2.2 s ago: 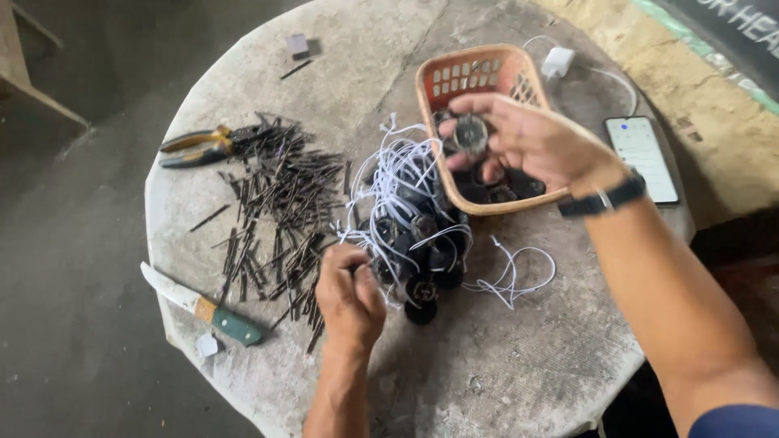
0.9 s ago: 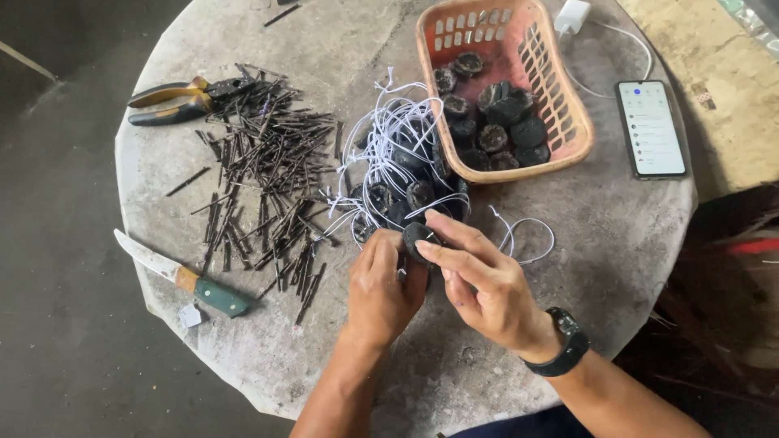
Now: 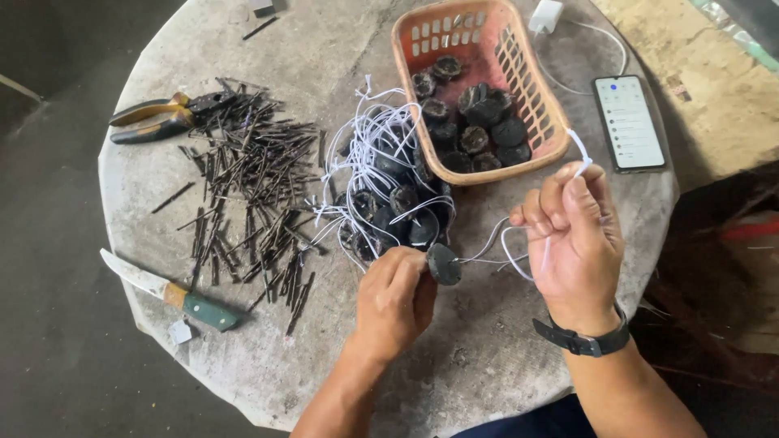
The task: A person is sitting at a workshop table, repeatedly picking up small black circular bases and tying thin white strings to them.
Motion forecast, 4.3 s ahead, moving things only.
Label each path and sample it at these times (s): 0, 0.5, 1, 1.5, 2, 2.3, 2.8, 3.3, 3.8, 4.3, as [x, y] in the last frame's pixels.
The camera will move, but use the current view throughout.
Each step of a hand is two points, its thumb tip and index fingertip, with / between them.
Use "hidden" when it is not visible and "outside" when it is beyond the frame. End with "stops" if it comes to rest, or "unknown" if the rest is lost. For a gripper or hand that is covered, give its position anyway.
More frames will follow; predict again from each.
black circular base: [444, 264] [445, 266] [446, 282] [453, 275] [470, 258] [540, 226] [478, 323] [474, 331] [483, 314] [516, 270]
knotted white string loop: [542, 243] [461, 259] [465, 263] [496, 262] [483, 237] [541, 221] [478, 310] [478, 317] [489, 300] [536, 274]
needle tool with dark green handle: [401, 277] [417, 289] [415, 294] hidden hidden hidden hidden hidden hidden hidden
left hand: [430, 265]/[433, 270] [436, 269]/[437, 274] [438, 289]/[444, 287] [450, 279]/[458, 286] [457, 290]/[452, 293] [444, 289]/[441, 285] [247, 197]/[242, 202] [233, 195]/[242, 207] [285, 148]/[287, 145] [446, 248]/[460, 244]
right hand: [576, 184]/[561, 179] [511, 206]/[501, 202] [506, 198]/[492, 201] [525, 240]/[536, 217] [484, 260]/[473, 243] [552, 230]/[551, 232] [487, 327]/[476, 314] [484, 334]/[472, 320] [492, 317]/[480, 306] [527, 275]/[513, 251]

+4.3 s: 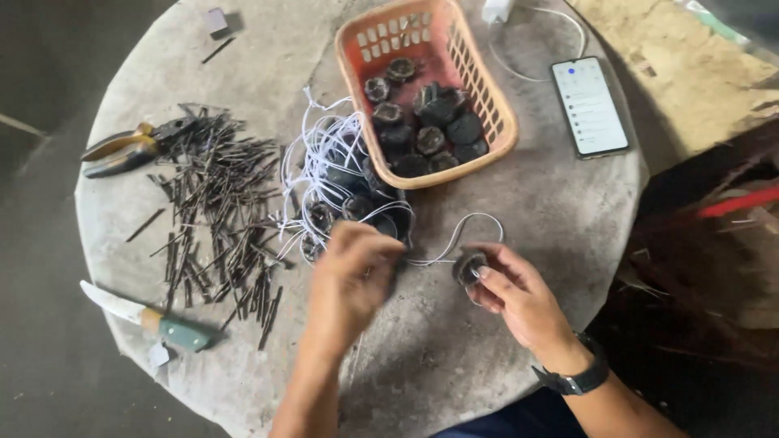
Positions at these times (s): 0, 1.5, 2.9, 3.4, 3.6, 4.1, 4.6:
black circular base: [470, 269] [434, 274] [438, 276] [413, 322] [293, 247] [352, 247] [349, 244]
knotted white string loop: [478, 273] hidden hidden [459, 241] [351, 280] [368, 218] [366, 213]
left hand: [388, 255]/[399, 250] [409, 283]/[398, 281] [428, 297]/[419, 279] [389, 322]/[406, 322] [305, 261]/[320, 253] [351, 262]/[342, 245] [346, 240]/[328, 235]
right hand: [479, 273]/[467, 249] [442, 280]/[434, 258] [445, 276]/[430, 262] [463, 244]/[443, 231] [449, 243]/[434, 214] [495, 167]/[480, 155] [416, 122]/[408, 93]

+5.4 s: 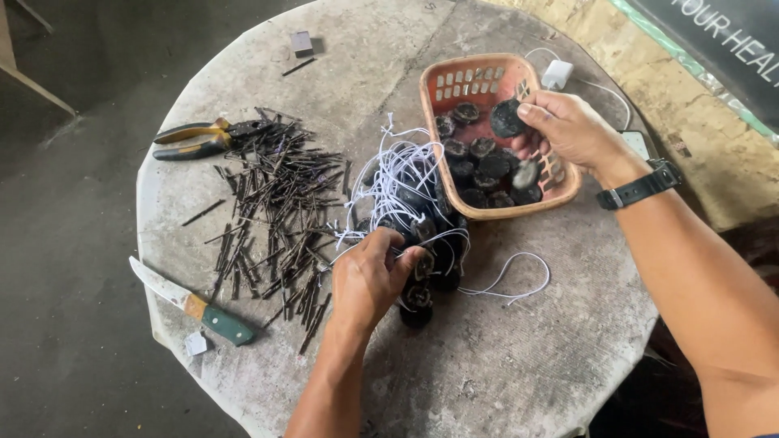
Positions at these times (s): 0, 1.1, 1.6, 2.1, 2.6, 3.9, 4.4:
black circular base: [508, 118] [461, 268] [422, 255] [474, 294] [474, 289] stops
knotted white string loop: [516, 277] [516, 277] [502, 277] [512, 298] [532, 286] [527, 274] [517, 282]
left hand: [420, 253]/[399, 243] [447, 276]/[447, 276] [413, 260]/[414, 266] [449, 299]/[450, 304] [463, 294]/[460, 297] [466, 299]/[474, 300] [474, 296]/[481, 301]
right hand: [517, 113]/[513, 125] [476, 277]/[456, 246] [519, 263]/[512, 254] [539, 312]/[542, 313] [562, 268]/[556, 241] [595, 238]/[586, 211] [550, 290]/[549, 264]

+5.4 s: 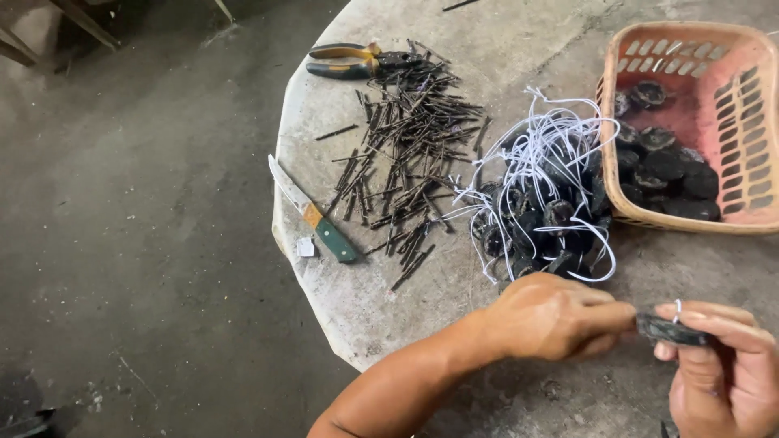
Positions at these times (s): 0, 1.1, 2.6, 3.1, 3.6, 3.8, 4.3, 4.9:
black circular base: [672, 330] [679, 376] [657, 300] [656, 298] [655, 307] [671, 310] [674, 313] [511, 177]
knotted white string loop: [677, 311] [663, 381] [651, 314] [642, 314] [646, 325] [663, 328] [659, 313] [576, 236]
short thin dark stick: hidden hidden [629, 288] [627, 292] [635, 307] [635, 308] hidden hidden
left hand: [613, 331]/[628, 321] [440, 120]/[436, 128] [632, 300]/[634, 293] [636, 304]/[640, 273] [646, 319]/[653, 266] [662, 329]/[646, 280] [664, 304]/[626, 320] [500, 191]/[513, 187]
right hand: [696, 336]/[694, 327] [693, 387]/[696, 368] [677, 313]/[669, 304] [662, 320]/[662, 311] [665, 327]/[663, 319] [682, 328]/[674, 321] [711, 327]/[685, 300] outside

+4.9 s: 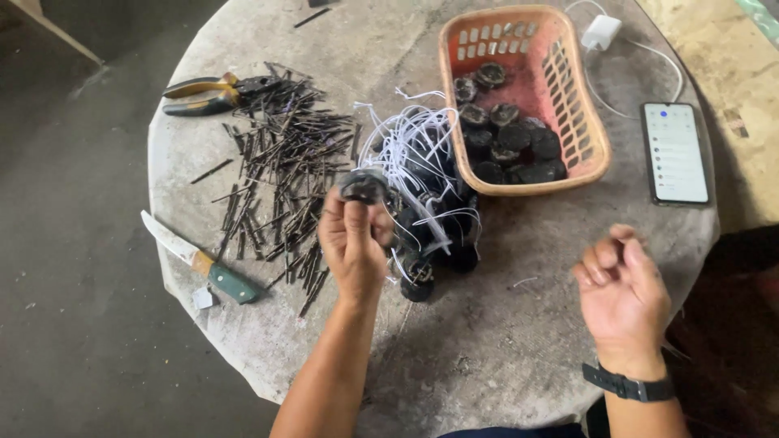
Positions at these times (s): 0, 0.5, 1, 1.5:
black circular base: [364, 187] [401, 216] [413, 218] [413, 218]
knotted white string loop: [432, 229] [424, 249] stops
left hand: [360, 202]/[374, 194] [398, 202]/[390, 207] [387, 194]/[375, 181] [346, 200]/[349, 201]
right hand: [627, 246]/[616, 236] [575, 267]/[561, 263] [504, 292]/[496, 277] [496, 313]/[507, 326]

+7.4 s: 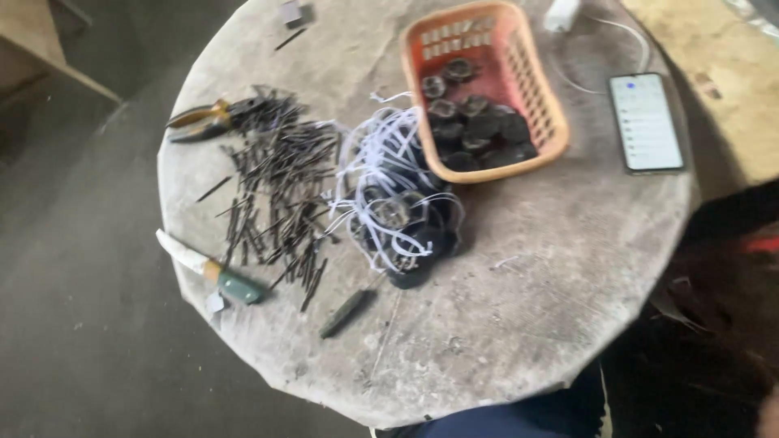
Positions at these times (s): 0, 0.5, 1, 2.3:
right hand: [740, 364]/[759, 379] [413, 357]/[446, 344] [420, 393]/[449, 380] [593, 290]/[620, 237]

